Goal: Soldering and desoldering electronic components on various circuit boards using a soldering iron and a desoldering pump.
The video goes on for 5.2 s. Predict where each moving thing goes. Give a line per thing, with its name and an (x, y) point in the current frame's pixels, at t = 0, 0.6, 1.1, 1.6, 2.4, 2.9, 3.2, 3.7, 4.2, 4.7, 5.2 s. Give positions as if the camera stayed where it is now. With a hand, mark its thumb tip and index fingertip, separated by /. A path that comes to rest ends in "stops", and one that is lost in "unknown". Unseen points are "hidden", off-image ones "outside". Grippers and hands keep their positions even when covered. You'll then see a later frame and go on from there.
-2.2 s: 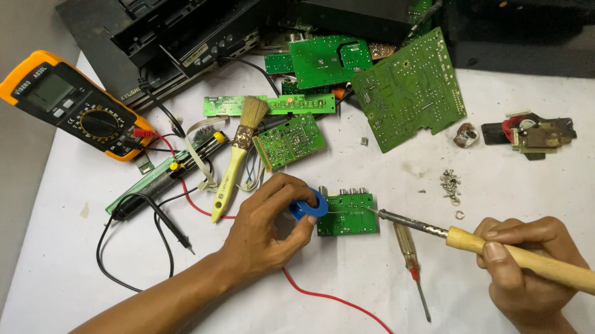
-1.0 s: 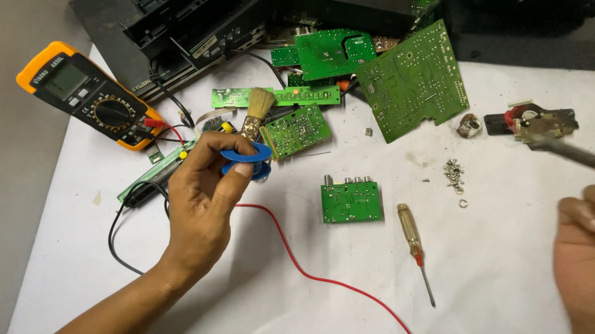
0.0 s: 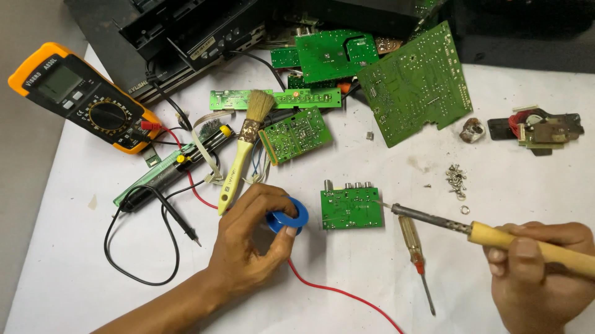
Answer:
wooden-handled soldering iron: (485, 235) (451, 260) (442, 260) (440, 233) (434, 239) (433, 237) stops
blue solder wire spool: (287, 215) (278, 210) (280, 211) (274, 201) stops
left hand: (292, 223)/(292, 216) (281, 216)/(282, 211) (284, 218)/(285, 211) (277, 206)/(278, 201) (282, 209)/(284, 204) stops
right hand: (524, 233)/(526, 240) (478, 267)/(489, 264) (464, 269)/(474, 268) (469, 246)/(467, 234) (464, 245)/(463, 239) (463, 241)/(463, 237) (464, 241)/(466, 237) (461, 242)/(463, 237) stops

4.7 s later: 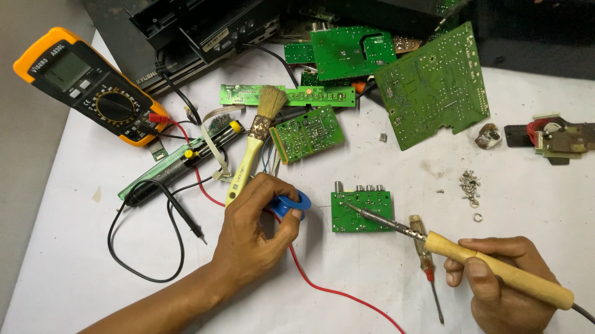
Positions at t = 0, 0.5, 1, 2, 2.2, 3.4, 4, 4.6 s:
wooden-handled soldering iron: (442, 245) (441, 246) (448, 245) (442, 245) (446, 247) (439, 250) (464, 252) (441, 251)
right hand: (473, 253)/(473, 245) (471, 253)/(472, 245) (481, 254)/(481, 248) (474, 253)/(475, 247) (481, 257)/(479, 250) (467, 263)/(469, 253) (494, 265)/(482, 279) (471, 263)/(472, 255)

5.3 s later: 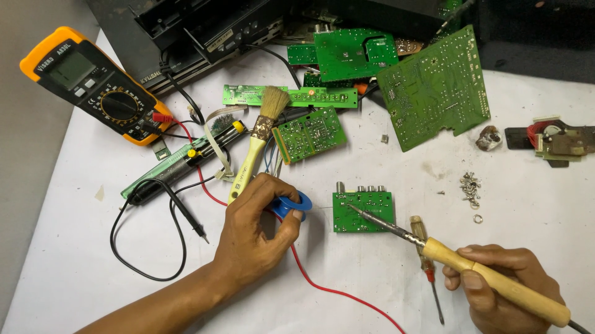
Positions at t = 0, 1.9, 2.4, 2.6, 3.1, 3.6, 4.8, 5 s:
wooden-handled soldering iron: (439, 251) hidden (464, 241) (454, 238) (452, 239) (451, 240) (458, 236) (458, 235)

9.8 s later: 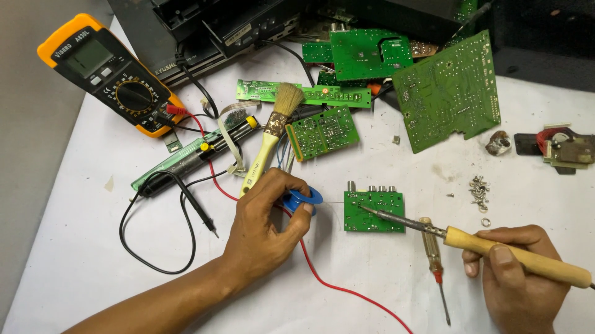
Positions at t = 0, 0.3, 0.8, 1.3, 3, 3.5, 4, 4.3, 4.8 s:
wooden-handled soldering iron: (462, 239) (460, 240) (458, 242) (464, 242) hidden hidden outside outside outside
blue solder wire spool: (303, 199) (303, 200) (303, 200) (304, 200) (302, 197) (300, 197) (303, 195) (292, 172) (296, 170)
left hand: (306, 205)/(306, 199) (306, 206)/(306, 199) (306, 205)/(307, 199) (306, 205)/(306, 200) (304, 205)/(304, 198) (303, 208)/(303, 201) (308, 216)/(308, 195) (294, 202)/(296, 186) (298, 194)/(294, 181)

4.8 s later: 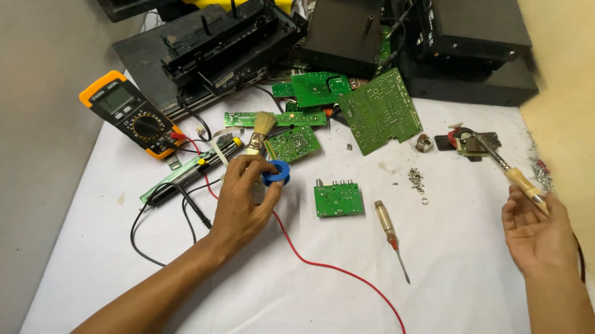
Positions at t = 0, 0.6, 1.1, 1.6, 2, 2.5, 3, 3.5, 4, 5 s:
wooden-handled soldering iron: (518, 178) (508, 183) (504, 182) (504, 182) (504, 182) hidden hidden hidden hidden hidden
blue solder wire spool: (275, 173) (283, 193) (283, 185) (283, 185) (283, 185) (283, 185) (283, 185) hidden hidden hidden
clear-handled tester screwdriver: (391, 238) (391, 238) (390, 236) (400, 180) (377, 180) (370, 188) (366, 189) (370, 181) (356, 226) (340, 209)
left hand: (277, 183)/(274, 174) (292, 212)/(285, 185) (327, 222)/(314, 182) (323, 217)/(308, 182) (320, 215)/(306, 183) (321, 210)/(309, 178) (321, 209)/(309, 177) (322, 212)/(307, 179) stops
right hand: (546, 192)/(524, 189) (521, 208)/(492, 209) (392, 249)/(409, 238) (390, 202)/(390, 194) (367, 194)/(370, 188) (357, 205)/(361, 197) (354, 206)/(357, 198) (360, 199)/(366, 192) (343, 229)/(355, 239) (327, 220)/(338, 213)

